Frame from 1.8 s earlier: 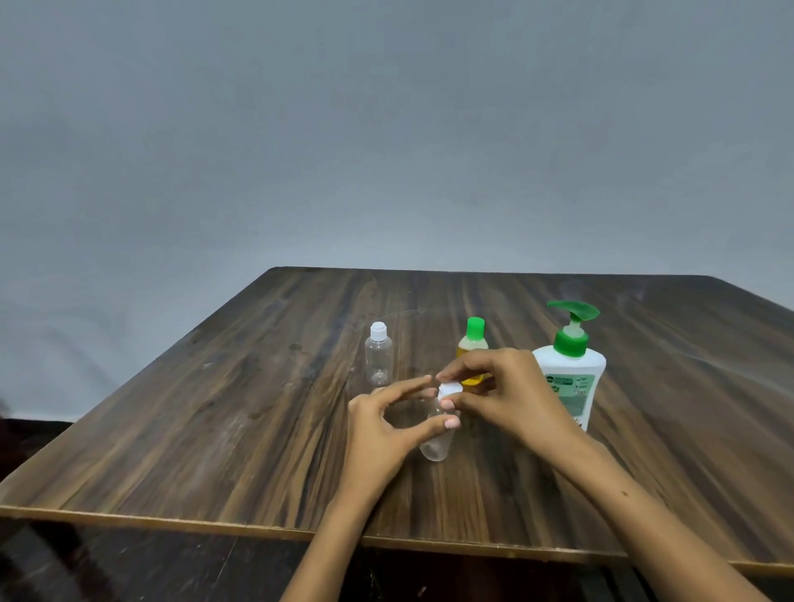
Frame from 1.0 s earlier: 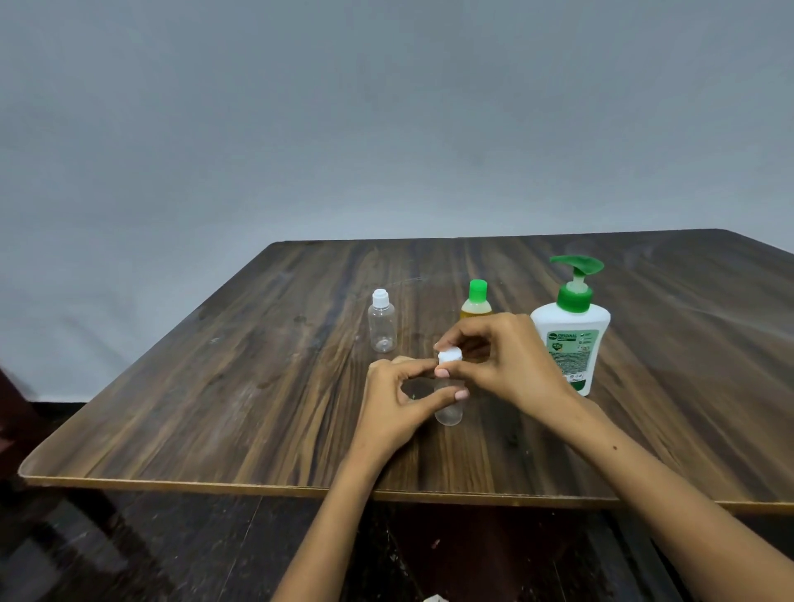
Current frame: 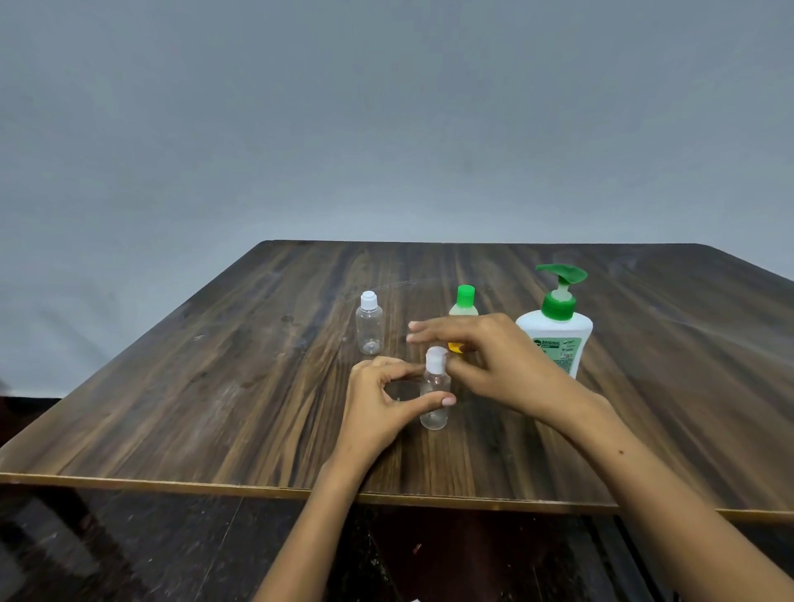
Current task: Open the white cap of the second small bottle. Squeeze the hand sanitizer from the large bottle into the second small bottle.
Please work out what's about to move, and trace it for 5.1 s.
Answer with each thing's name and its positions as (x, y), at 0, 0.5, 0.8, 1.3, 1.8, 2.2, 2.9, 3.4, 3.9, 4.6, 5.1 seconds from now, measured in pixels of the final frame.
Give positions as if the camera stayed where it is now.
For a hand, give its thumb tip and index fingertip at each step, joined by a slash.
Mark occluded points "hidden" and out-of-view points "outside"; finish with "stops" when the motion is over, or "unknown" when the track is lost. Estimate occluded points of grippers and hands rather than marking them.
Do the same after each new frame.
small clear plastic bottle: (434, 398) (434, 398) (434, 398) (434, 400) (436, 395) (444, 398) (442, 387) (507, 302) (504, 291) (506, 295) (515, 301)
white bottle cap: (437, 360) (436, 355) (437, 355) (437, 356) (506, 346) (612, 433) stops
left hand: (458, 395)/(444, 367) (456, 397)/(441, 365) (457, 400)/(440, 370) (454, 395)/(436, 379) (458, 401)/(440, 371) (458, 405)/(449, 375) (458, 397)/(451, 366) (531, 316)/(511, 285) (528, 296)/(512, 270) (528, 299)/(514, 266) (538, 324)/(522, 279)
right hand: (441, 358)/(408, 340) (421, 362)/(423, 348) (418, 363)/(425, 335) (399, 363)/(439, 341) (485, 355)/(509, 339) (595, 440)/(625, 434) (605, 361)/(618, 344) (574, 267)/(549, 244) (575, 271)/(545, 256) (562, 271)/(538, 257) (568, 269)/(546, 250)

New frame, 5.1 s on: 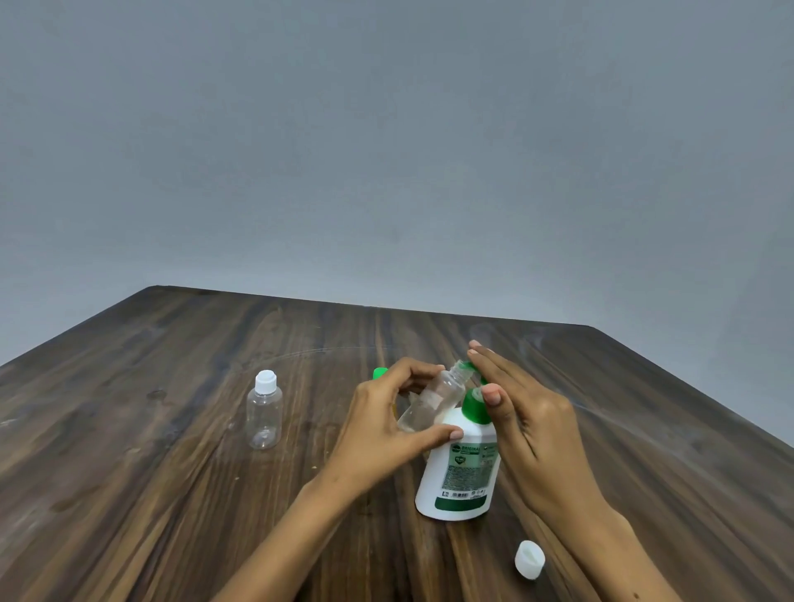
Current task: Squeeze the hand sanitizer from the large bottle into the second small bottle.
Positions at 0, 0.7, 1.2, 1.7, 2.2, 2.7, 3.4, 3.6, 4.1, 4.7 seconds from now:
left hand: (458, 427)/(443, 374) (444, 400)/(431, 360) (442, 412)/(425, 377) (449, 408)/(429, 370) stops
right hand: (493, 379)/(469, 345) (481, 378)/(466, 347) (484, 374)/(458, 363) (481, 379)/(459, 361) (487, 372)/(463, 357) (483, 382)/(463, 362) (485, 377)/(464, 359) (483, 384)/(465, 360) (481, 386)/(465, 354) (473, 382)/(462, 362)

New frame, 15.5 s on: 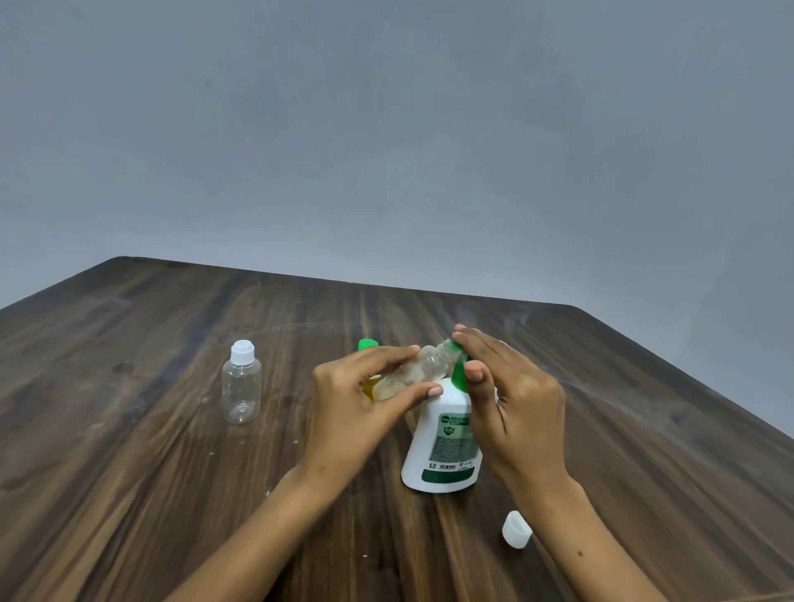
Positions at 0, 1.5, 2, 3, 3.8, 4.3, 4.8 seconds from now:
right hand: (473, 351)/(457, 330) (477, 347)/(455, 327) (492, 342)/(462, 316) (480, 350)/(453, 328) stops

